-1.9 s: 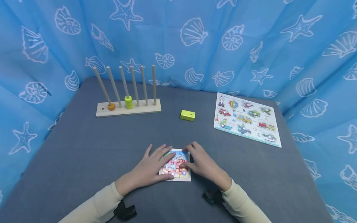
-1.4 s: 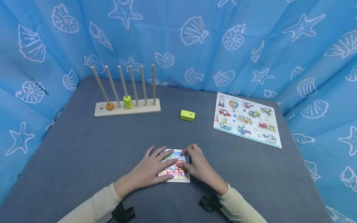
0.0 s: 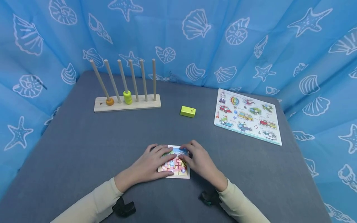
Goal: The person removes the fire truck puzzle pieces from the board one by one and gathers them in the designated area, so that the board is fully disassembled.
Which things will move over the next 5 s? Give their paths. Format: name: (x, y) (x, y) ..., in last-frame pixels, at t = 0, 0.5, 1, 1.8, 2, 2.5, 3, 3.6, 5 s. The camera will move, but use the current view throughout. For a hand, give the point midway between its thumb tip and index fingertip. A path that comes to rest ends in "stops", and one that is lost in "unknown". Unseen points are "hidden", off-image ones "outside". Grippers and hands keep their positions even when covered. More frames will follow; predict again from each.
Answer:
blue sky corner puzzle piece with white ladder: (184, 152) (182, 151) (182, 150) (181, 150) (181, 151) (190, 150) (216, 150) stops
right hand: (183, 153) (184, 149) (184, 149) (183, 148) (184, 149) (193, 146) (219, 145) stops

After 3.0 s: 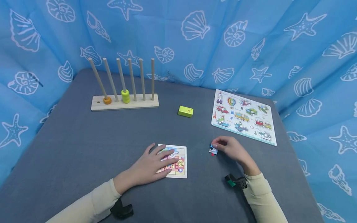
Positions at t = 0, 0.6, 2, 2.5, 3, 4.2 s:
right hand: (216, 145) (217, 147) (216, 145) (187, 157) (184, 158) (185, 155)

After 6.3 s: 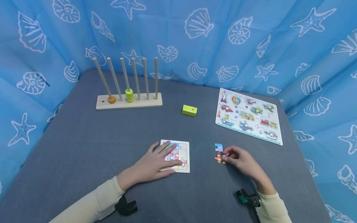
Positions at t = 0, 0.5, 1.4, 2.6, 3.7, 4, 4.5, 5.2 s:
right hand: (227, 157) (227, 159) (214, 162) (187, 165) (189, 163) stops

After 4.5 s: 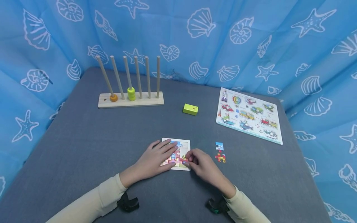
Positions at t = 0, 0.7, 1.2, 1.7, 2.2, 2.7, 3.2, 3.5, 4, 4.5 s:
red and yellow corner puzzle piece with wheel: (184, 160) (184, 161) (183, 161) (196, 163) (220, 171) (223, 172) (222, 172) (222, 172) (223, 172) hidden
right hand: (189, 161) (189, 161) (188, 160) (202, 161) (227, 168) (229, 168) (228, 171) (228, 172) (228, 168) (193, 151)

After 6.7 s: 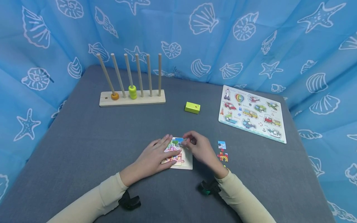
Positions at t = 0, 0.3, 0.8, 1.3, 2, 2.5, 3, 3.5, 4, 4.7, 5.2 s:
blue puzzle piece with green tab: (178, 142) (195, 140) (209, 143) stops
red and blue center puzzle piece: (178, 153) (178, 153) (178, 153) (178, 153) (178, 153) (178, 153) (178, 152) (178, 152) (178, 153) (213, 156) (211, 156)
right hand: (187, 141) (203, 138) (217, 141) (217, 143) (214, 140) (185, 152) (183, 153) (184, 149) (186, 148) (219, 151) (218, 152)

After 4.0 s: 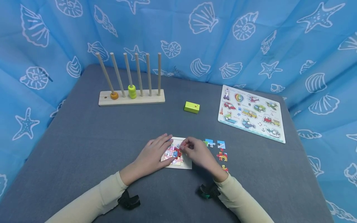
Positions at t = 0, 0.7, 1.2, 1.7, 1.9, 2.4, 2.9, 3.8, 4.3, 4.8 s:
red and blue center puzzle piece: (177, 152) (212, 155) stops
right hand: (185, 148) (218, 151) (217, 152) (216, 157) (215, 156) (211, 155) (185, 162) (182, 160) stops

